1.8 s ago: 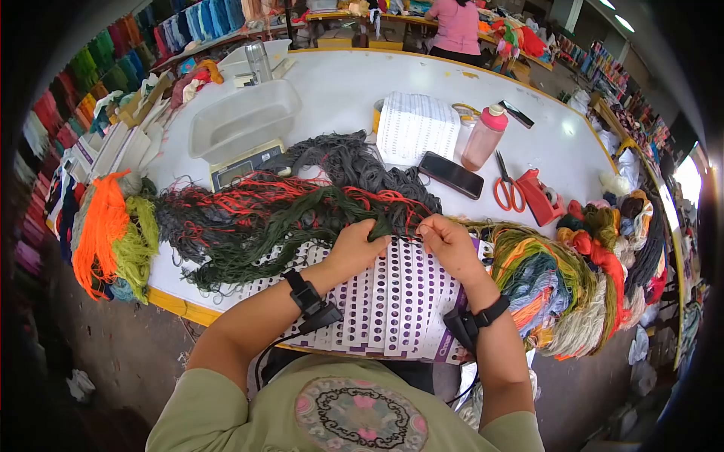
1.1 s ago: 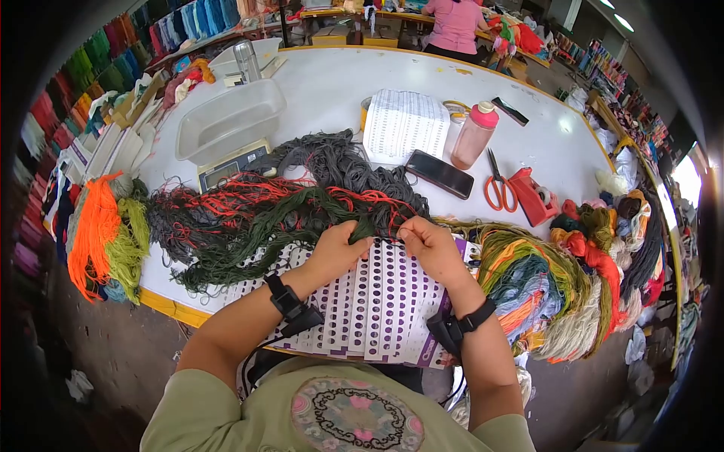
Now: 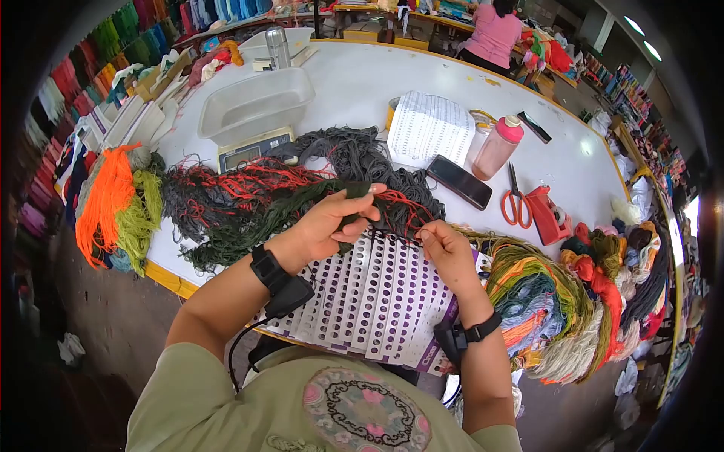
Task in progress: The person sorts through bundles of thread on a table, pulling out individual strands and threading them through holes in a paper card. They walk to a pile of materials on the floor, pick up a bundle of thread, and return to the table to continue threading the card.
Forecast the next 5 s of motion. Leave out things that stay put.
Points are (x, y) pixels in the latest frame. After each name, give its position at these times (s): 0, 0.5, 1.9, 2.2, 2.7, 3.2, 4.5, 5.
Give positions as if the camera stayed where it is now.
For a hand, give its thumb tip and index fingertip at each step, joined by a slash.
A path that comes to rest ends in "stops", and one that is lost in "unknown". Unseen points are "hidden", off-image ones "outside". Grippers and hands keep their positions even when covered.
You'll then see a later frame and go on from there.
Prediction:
left hand: (367, 193)/(381, 197) (341, 199)/(349, 205) (392, 241)/(390, 245) (393, 240)/(391, 243) (395, 239)/(392, 244) (394, 231)/(389, 243) (392, 236)/(388, 244) (397, 239)/(389, 240)
right hand: (424, 234)/(420, 238) (438, 224)/(430, 229) (403, 238)/(405, 236) (406, 237)/(406, 236) (407, 232)/(406, 234) (418, 221)/(416, 223) (407, 235)/(407, 237) (404, 237)/(406, 237)

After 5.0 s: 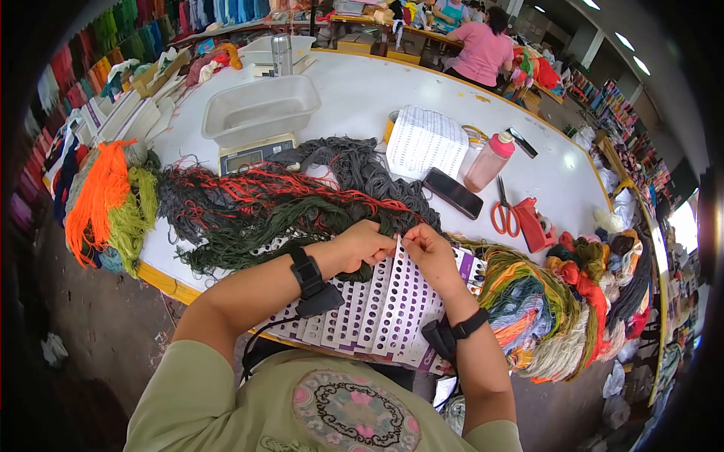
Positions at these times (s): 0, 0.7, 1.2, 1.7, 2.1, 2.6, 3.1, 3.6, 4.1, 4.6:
right hand: (406, 243)/(407, 242) (405, 243)/(407, 242) (405, 243)/(407, 242) (405, 244)/(407, 244) (403, 244)/(406, 243) (405, 243)/(408, 243) (405, 244)/(406, 244) (411, 242)/(409, 243) (405, 249)/(405, 239) (418, 240)/(419, 233)

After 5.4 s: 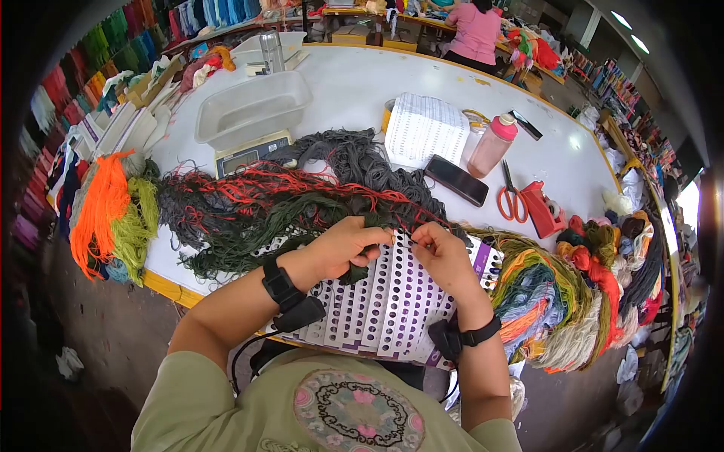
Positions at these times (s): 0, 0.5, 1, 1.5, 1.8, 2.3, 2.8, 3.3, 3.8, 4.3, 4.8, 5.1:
dark green thread bundle: (285, 217) (284, 218) (284, 220) (267, 219) (250, 222) (262, 218) (259, 222) (261, 222) (258, 225) (277, 251) (295, 231) (285, 220)
left hand: (392, 236)/(392, 239) (391, 227)/(397, 232) (409, 258)/(405, 266) (368, 200)/(366, 217) (340, 183)/(342, 203) (360, 209)/(380, 214) (342, 191)/(352, 195) (339, 190)/(347, 195) (326, 178)/(335, 183) (335, 230)/(328, 242) (295, 159)/(310, 163) (263, 134)/(272, 136)
right hand: (417, 248)/(419, 240) (415, 246)/(420, 240) (406, 253)/(412, 240) (400, 254)/(406, 244) (398, 259)/(402, 242) (396, 261)/(398, 246) (395, 261)/(399, 245) (395, 259)/(399, 245) stops

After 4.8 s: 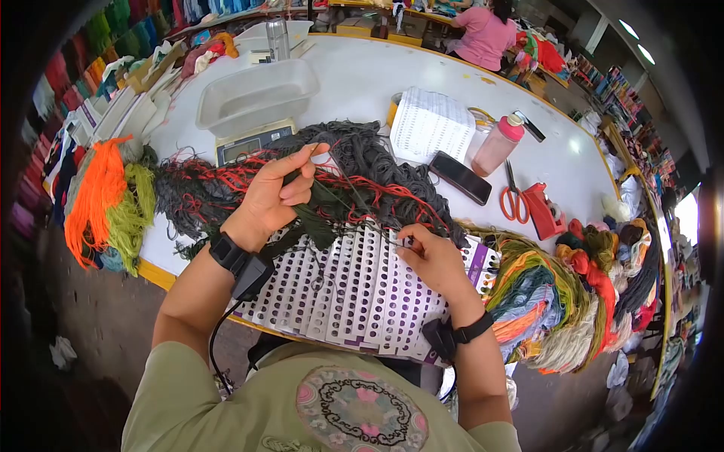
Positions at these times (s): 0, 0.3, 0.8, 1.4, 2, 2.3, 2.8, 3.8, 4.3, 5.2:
dark green thread bundle: (300, 224) (289, 211) (273, 213) (275, 214) (280, 212) (278, 212) (284, 214) (279, 200) (254, 194) (230, 209)
left hand: (303, 149)/(318, 153) (269, 121)/(278, 123) (272, 135)/(276, 146) (277, 141)/(279, 152) (273, 121)/(278, 142) (273, 137)/(277, 153) (279, 161)/(280, 164) (252, 106)/(258, 105) (194, 83)/(200, 86) (299, 164)/(314, 158)

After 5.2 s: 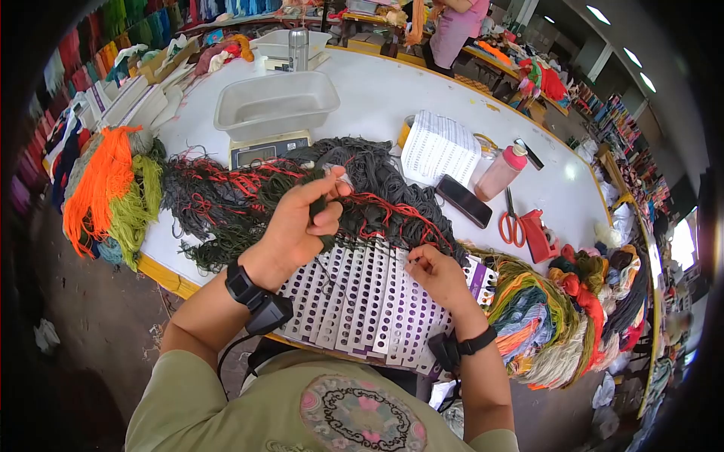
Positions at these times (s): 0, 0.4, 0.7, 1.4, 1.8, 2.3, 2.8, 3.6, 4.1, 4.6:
dark green thread bundle: (255, 215) (274, 217) (280, 223) (335, 253) (351, 238) (389, 213) (346, 336) (373, 298) (418, 316) (130, 177)
left hand: (328, 177)/(342, 173) (367, 204)/(380, 194) (362, 193)/(381, 191) (163, 121)/(179, 107) (154, 99)/(167, 87) (199, 100)/(224, 93) (193, 222)/(209, 227) (243, 208)/(238, 195) (401, 337)/(378, 334) unknown
right hand: (410, 268)/(415, 261) (359, 310)/(366, 253) (361, 297)/(375, 243) (552, 329)/(532, 308) (559, 327)/(565, 311) (604, 295)/(597, 298) (541, 359)/(541, 367) (604, 339)/(596, 341) (627, 325)/(624, 314) (452, 310)/(453, 287)

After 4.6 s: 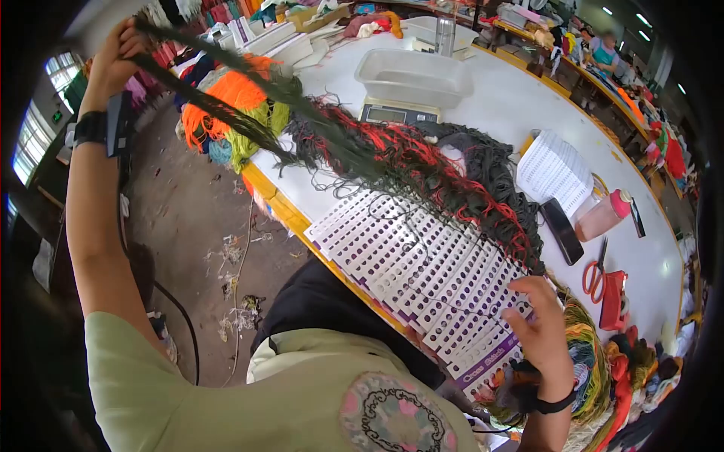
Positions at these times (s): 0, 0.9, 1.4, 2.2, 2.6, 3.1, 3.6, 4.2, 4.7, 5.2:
dark green thread bundle: (266, 88) (272, 130) (251, 113) (202, 74) (233, 58) (237, 93) (223, 143) (216, 224) (208, 229) (199, 253)
stool with white tied cushion: hidden hidden hidden hidden (354, 370) (354, 370) (354, 370) (347, 388) (295, 449) outside
loose dark green thread strand: hidden hidden (398, 178) outside outside hidden hidden hidden hidden hidden
left hand: (132, 16)/(134, 20) (341, 154)/(339, 162) (227, 112)/(226, 122) (167, 39)/(172, 41) (226, 27)/(231, 31) (249, 83)/(241, 93) (196, 165)/(190, 166) (162, 211)/(156, 212) (179, 203)/(173, 201) (163, 247)/(158, 242)
right hand: (506, 312)/(517, 289) (482, 284)/(481, 281) (401, 225)/(412, 220) outside outside (543, 369)/(524, 372) (274, 398)/(283, 408) (321, 381)/(327, 386) (292, 440)/(290, 442) outside

